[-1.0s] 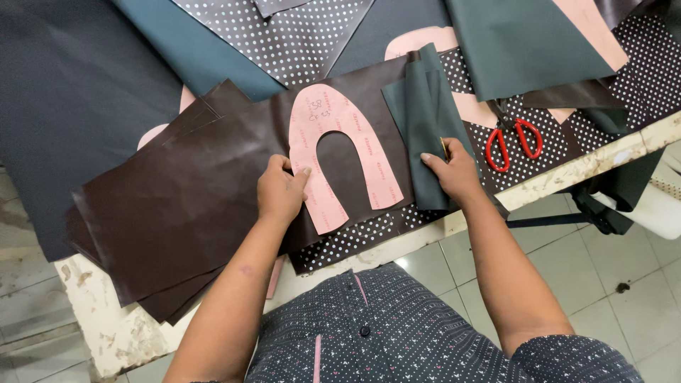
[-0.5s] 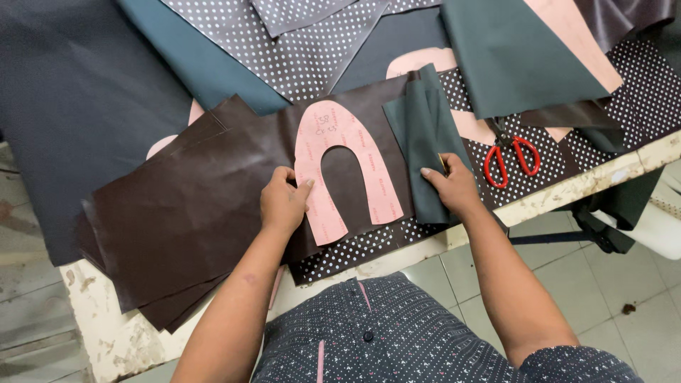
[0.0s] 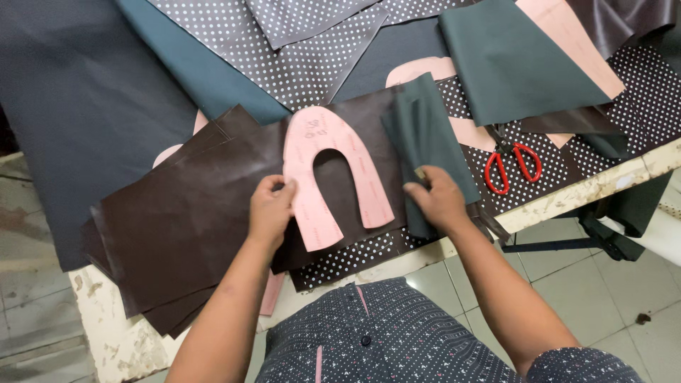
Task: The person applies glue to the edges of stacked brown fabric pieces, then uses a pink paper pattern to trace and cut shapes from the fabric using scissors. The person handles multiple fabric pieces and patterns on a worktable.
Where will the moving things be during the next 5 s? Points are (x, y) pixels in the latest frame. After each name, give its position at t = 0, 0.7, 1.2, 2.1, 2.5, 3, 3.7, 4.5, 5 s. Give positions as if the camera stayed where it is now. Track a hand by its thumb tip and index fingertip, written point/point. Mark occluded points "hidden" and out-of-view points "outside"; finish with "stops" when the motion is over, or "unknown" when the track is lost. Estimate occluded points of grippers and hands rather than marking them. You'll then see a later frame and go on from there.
pink U-shaped pattern with red print: (326, 136) (257, 130) (239, 129) (135, 138) stops
plain pale pink U-shaped pattern: (422, 68) (422, 70) (435, 36) (317, 146) (324, 148) (328, 147) (235, 156) (214, 166) (215, 165)
long brown leather strip with green backing: (303, 187) (300, 194) (300, 194) (280, 190) (287, 191) (287, 188) (336, 174) (346, 176) (342, 179)
small yellow marking pen: (421, 174) (456, 115) (464, 67) (436, 137) (426, 163) (473, 163) (448, 166) (418, 169) (517, 96)
left hand: (294, 182)/(291, 179) (227, 193)/(231, 194) (218, 197)/(223, 198) (300, 218)/(289, 195) (302, 217)/(289, 193) (304, 216)/(291, 192) (197, 235)/(195, 221) (187, 242)/(187, 235) (190, 242)/(189, 233)
right hand: (407, 186)/(420, 169) (444, 136)/(451, 108) (442, 78)/(447, 76) (365, 184)/(380, 165) (413, 174)/(428, 166) (452, 165)/(466, 162) (529, 94)/(541, 89) (418, 175)/(427, 160) (507, 102)/(510, 94)

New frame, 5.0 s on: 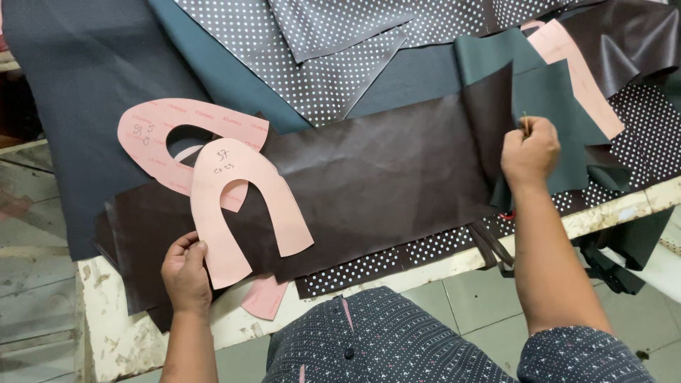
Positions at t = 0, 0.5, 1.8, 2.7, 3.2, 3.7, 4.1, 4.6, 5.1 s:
plain pale pink U-shaped pattern: (231, 169) (231, 169) (355, 176) (332, 169) (399, 143) (570, 124) (667, 97) (662, 97) (670, 94)
long brown leather strip with green backing: (351, 191) (355, 189) (356, 192) (412, 171) (461, 157) (440, 168) (470, 155) (499, 150) (498, 146)
small yellow marking pen: (526, 124) (493, 142) (417, 189) outside outside outside outside outside outside
left hand: (200, 243)/(200, 233) (202, 243)/(200, 234) (331, 242)/(321, 226) (312, 240)/(300, 231) (387, 216)/(383, 205) (542, 188)/(536, 181) (626, 155)/(619, 153) (625, 150)/(618, 148) (635, 147)/(628, 145)
right hand: (516, 130)/(519, 122) (480, 149)/(497, 134) (419, 190)/(422, 181) outside outside outside outside outside outside

